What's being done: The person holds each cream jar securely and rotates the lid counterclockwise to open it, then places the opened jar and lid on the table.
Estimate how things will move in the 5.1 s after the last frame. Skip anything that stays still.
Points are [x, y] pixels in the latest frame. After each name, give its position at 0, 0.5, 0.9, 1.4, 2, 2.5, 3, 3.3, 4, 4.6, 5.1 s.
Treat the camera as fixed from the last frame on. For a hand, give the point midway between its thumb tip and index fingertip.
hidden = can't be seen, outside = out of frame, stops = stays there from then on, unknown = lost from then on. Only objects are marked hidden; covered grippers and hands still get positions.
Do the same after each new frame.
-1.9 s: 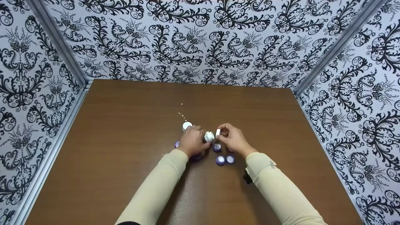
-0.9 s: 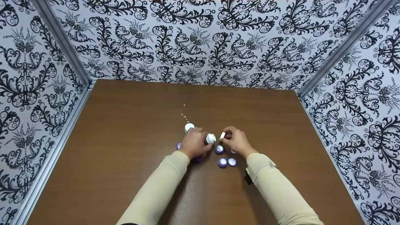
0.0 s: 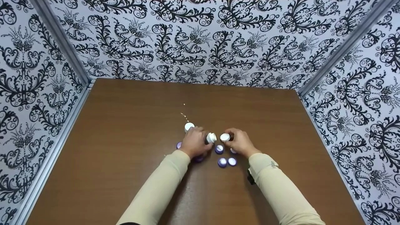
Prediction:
left hand: [210, 142] [212, 141] [213, 140] [214, 141] [213, 141] [212, 142] [213, 142] [212, 142] [212, 142] [211, 142] [196, 130]

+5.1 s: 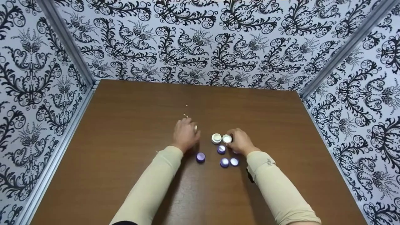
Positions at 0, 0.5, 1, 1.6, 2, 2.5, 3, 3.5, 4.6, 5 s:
white jar lid: [195, 128] [195, 128] [192, 127] [192, 127] [192, 127] [191, 126] [192, 129] [193, 132] [199, 135] [199, 135]
left hand: [199, 130] [187, 132] [191, 135] [191, 134] [192, 132] [191, 131] [191, 134] [192, 137] [198, 142] [197, 141]
right hand: [228, 141] [228, 142] [228, 141] [229, 141] [228, 141] [230, 138] [208, 133] [196, 134] [202, 139] [202, 139]

